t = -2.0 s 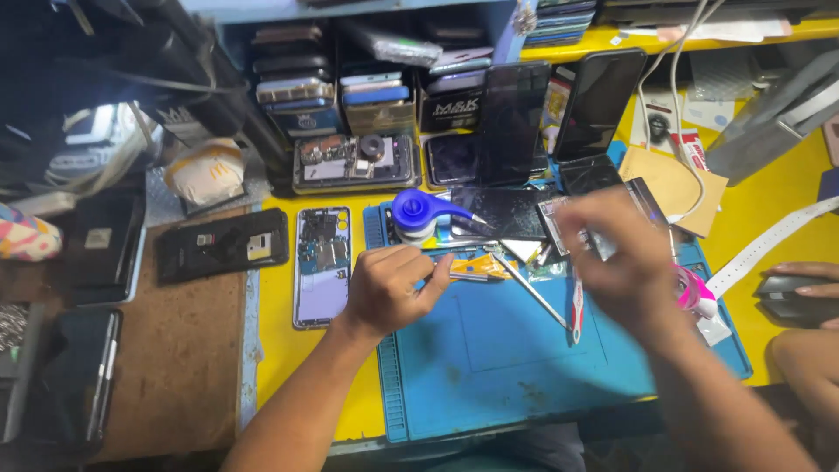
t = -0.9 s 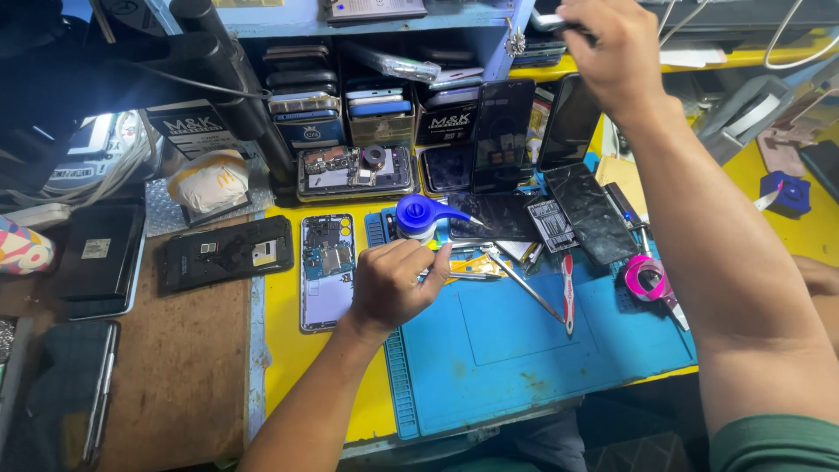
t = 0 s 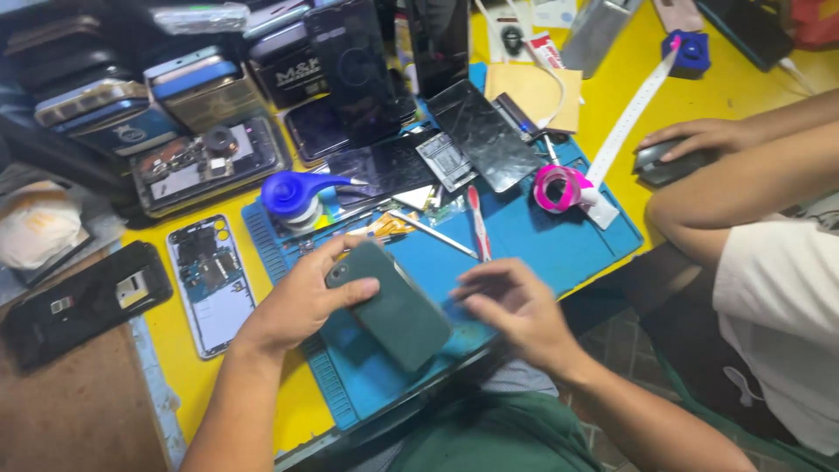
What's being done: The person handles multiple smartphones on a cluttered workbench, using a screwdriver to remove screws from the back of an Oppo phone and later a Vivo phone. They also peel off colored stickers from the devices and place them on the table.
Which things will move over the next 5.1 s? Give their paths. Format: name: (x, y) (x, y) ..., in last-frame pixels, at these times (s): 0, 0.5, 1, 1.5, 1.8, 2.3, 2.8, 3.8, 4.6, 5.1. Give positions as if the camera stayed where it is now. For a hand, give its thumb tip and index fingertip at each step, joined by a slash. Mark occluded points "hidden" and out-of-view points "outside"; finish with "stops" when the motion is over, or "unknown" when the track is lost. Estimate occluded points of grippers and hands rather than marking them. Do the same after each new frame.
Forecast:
white iPhone in green case: (389, 305) (410, 334) (401, 320) (401, 320) (401, 320) (401, 320) (401, 320) (400, 321) (387, 316) (389, 316)
clear ballpoint pen: (362, 245) (362, 245) (362, 245) (362, 245) (362, 245) (362, 245) (351, 247) (477, 334) (482, 344) (489, 343)
small pink sticker: hidden hidden hidden hidden hidden (447, 319) (398, 343) (400, 335) stops
left hand: (380, 280)/(382, 244) (413, 303)/(397, 272) (575, 193)/(557, 194) (569, 188)/(554, 222) (568, 187)/(551, 227) (330, 221)/(342, 222) (326, 250)/(325, 244) (388, 332)/(374, 285) (352, 304)/(365, 285) (355, 299)/(368, 283)
right hand: (466, 302)/(473, 273) (564, 219)/(582, 199) (568, 214)/(580, 191) (568, 210)/(577, 201) (570, 214)/(576, 215) (457, 316)/(455, 318) (396, 334)/(397, 312) (413, 341)/(424, 332) (412, 338)/(432, 341) (418, 336)/(436, 337)

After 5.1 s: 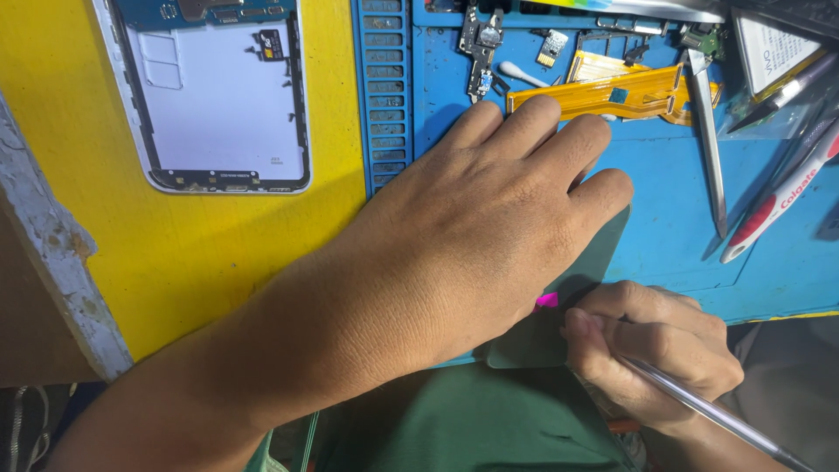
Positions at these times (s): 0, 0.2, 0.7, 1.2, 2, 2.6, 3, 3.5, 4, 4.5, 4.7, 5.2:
white iPhone in green case: (561, 279) (561, 280) (561, 280) (564, 281) (566, 282) (565, 281) (563, 280) (563, 279) (561, 285) (579, 297) (572, 294) (532, 356)
clear ballpoint pen: (688, 400) (687, 399) (690, 397) (685, 405) (688, 403) (689, 398) (693, 396) (712, 373) (782, 344) (782, 327) (764, 300) (658, 184)
left hand: (514, 212)/(574, 211) (510, 225)/(575, 213) (523, 233)/(573, 213) (506, 205)/(574, 213) (509, 213)/(576, 213) (514, 233)/(574, 212) (521, 211)/(575, 209) (509, 217)/(575, 210) (528, 291)/(596, 206) (635, 388)/(620, 237) (606, 373)/(625, 238) (547, 450)/(436, 219)
right hand: (570, 315)/(613, 348) (571, 312)/(614, 349) (575, 311)/(611, 344) (566, 327)/(596, 345) (570, 323)/(602, 343) (581, 317)/(611, 343) (587, 314)/(618, 342) (634, 309)/(664, 333) (728, 286)/(719, 312) (779, 299)/(708, 331) (768, 263)/(703, 305) (623, 234)/(636, 207)

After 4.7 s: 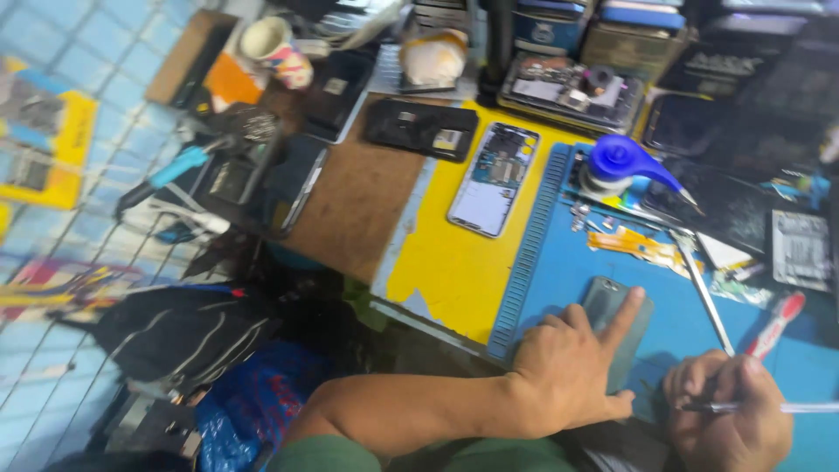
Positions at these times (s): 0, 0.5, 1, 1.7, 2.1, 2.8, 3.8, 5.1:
white iPhone in green case: (612, 330) (578, 307) (660, 257) (445, 238) (404, 220) (689, 221) (664, 211) (596, 278)
clear ballpoint pen: (767, 408) (681, 314) (646, 303) stops
small pink sticker: hidden hidden hidden (435, 248) (400, 235) hidden hidden hidden
left hand: (633, 404)/(637, 290) (575, 335)/(552, 242) (664, 321)/(648, 195) (465, 287)/(439, 226) (432, 271)/(395, 212) (666, 256)/(709, 225) (661, 225)/(684, 208) (541, 311)/(574, 239)
right hand: (752, 366)/(721, 403) (658, 334)/(669, 325) (655, 326)/(662, 308) (678, 339)/(681, 322) (689, 333)/(688, 324) (698, 336)/(696, 326) outside (652, 288)/(647, 247)

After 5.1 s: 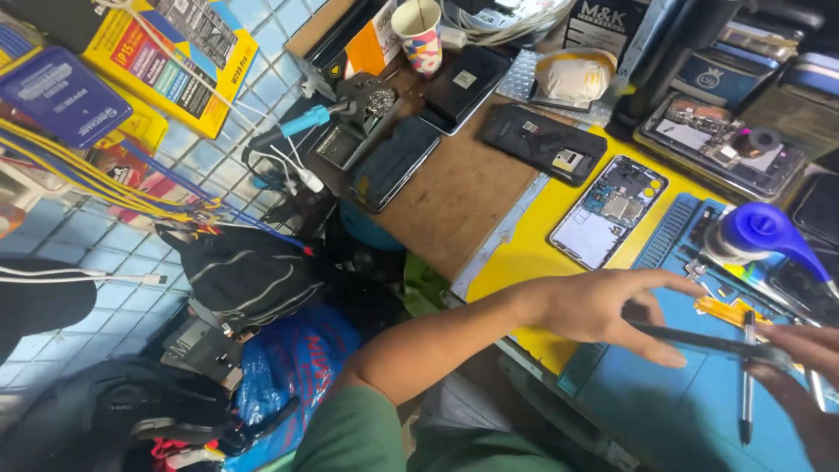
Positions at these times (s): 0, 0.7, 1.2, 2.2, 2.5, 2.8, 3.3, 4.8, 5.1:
white iPhone in green case: (708, 341) (648, 298) (589, 264) (575, 286) (599, 309) (610, 311) (589, 302) (574, 286) (577, 287)
small pink sticker: hidden hidden (576, 276) (559, 297) (592, 316) (601, 318) (578, 310) (558, 301) (560, 301)
left hand: (670, 361)/(703, 295) (634, 344)/(649, 251) (550, 237)/(630, 266) (559, 257)/(593, 287) (584, 276)/(627, 301) (594, 278)/(637, 303) (577, 269)/(612, 298) (553, 263)/(599, 292) (557, 264)/(603, 292)
right hand: (756, 368)/(764, 324) (747, 337)/(725, 310) (801, 335)/(751, 337) outside outside outside outside outside outside

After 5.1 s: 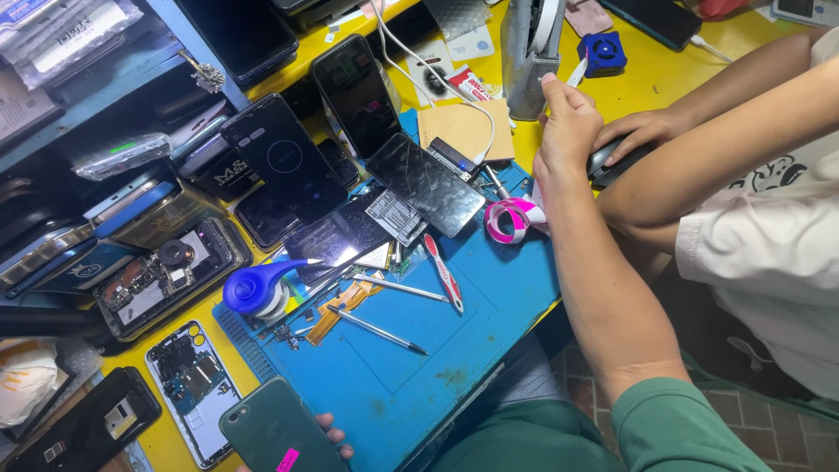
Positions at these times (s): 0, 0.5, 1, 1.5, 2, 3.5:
white iPhone in green case: (279, 435) (281, 440) (378, 413) (412, 416) (409, 423) (390, 418)
small pink sticker: (287, 460) (288, 461) (356, 447) (386, 460) (380, 468) (372, 456)
piece of clear tape: hidden hidden (478, 324) (398, 458) (400, 462) (373, 458)
left hand: (239, 465)/(297, 400) (234, 467)/(292, 403) (317, 441)/(364, 399) (338, 456)/(379, 424) (329, 461)/(379, 425) outside
right hand: (547, 76)/(544, 79) (548, 93)/(542, 89) (458, 308)/(459, 309) (401, 456)/(420, 468) (407, 460)/(427, 468) outside/(357, 400)

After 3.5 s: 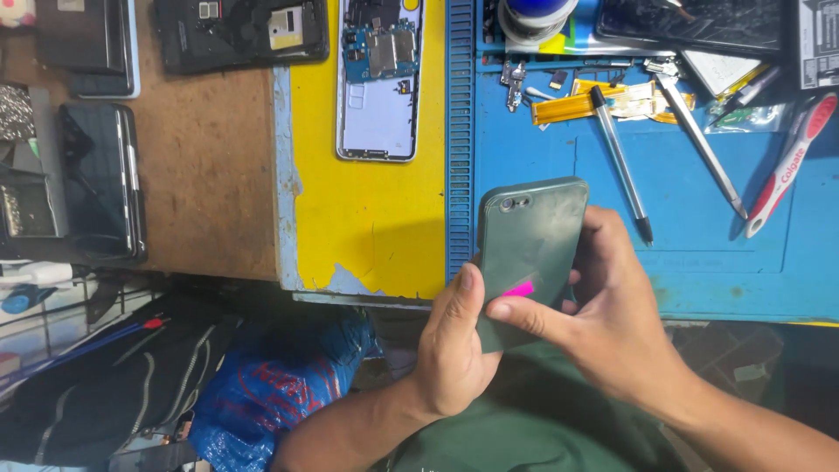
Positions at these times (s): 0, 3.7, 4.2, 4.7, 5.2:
white iPhone in green case: (530, 262) (219, 169) stops
dark Oppo phone with pink label: (100, 181) (100, 181) (100, 181) (97, 151) (225, 207)
right hand: (500, 306)/(545, 223) outside unknown

